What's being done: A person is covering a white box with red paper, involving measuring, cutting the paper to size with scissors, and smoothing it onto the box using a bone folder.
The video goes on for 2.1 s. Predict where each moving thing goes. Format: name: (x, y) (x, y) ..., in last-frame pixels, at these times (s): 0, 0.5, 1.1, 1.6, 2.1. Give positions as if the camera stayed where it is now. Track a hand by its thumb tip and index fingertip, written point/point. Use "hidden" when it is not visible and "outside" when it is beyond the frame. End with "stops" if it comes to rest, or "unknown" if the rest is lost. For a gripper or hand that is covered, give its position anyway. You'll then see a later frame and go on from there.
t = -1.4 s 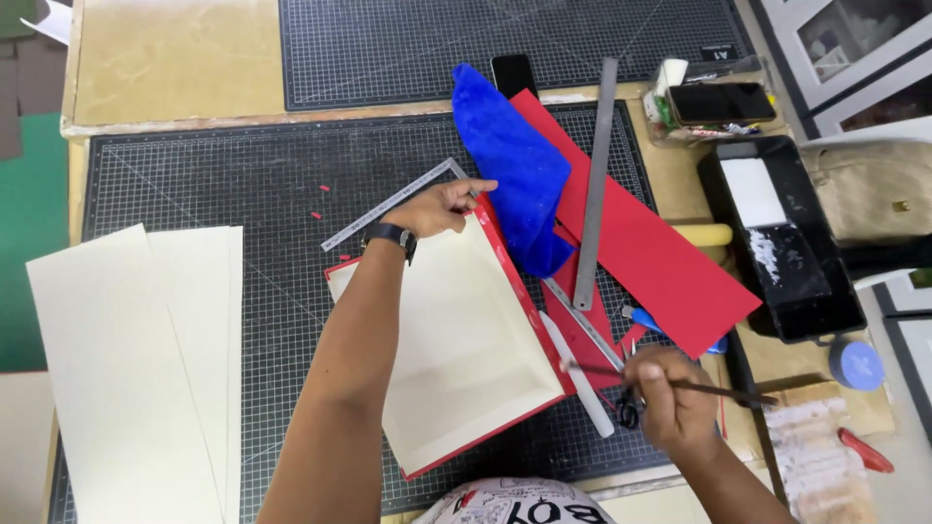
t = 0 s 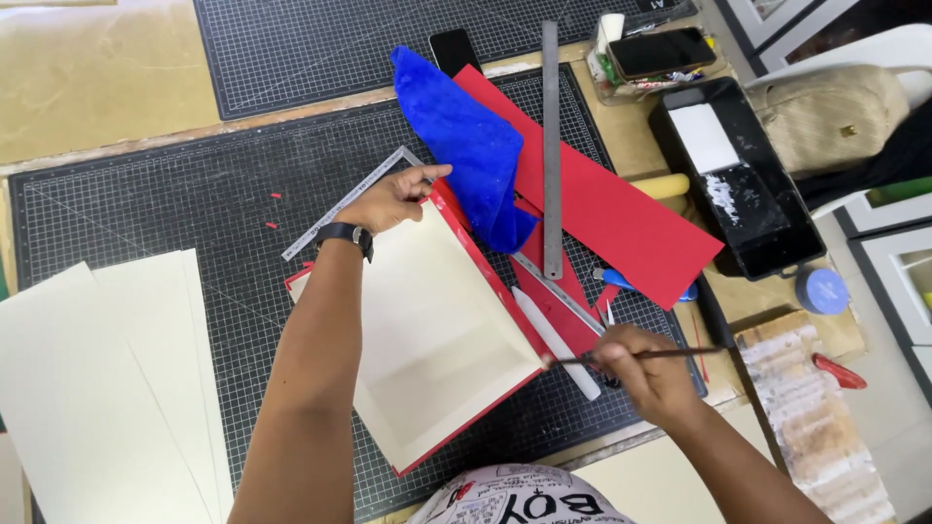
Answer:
long dark-handled glue brush: (636, 355) (631, 318) (642, 309) (643, 309) (615, 277)
right hand: (604, 344)/(594, 362) (619, 301)/(605, 329) (633, 289)/(617, 318) (635, 289)/(619, 318) (603, 266)/(588, 287)

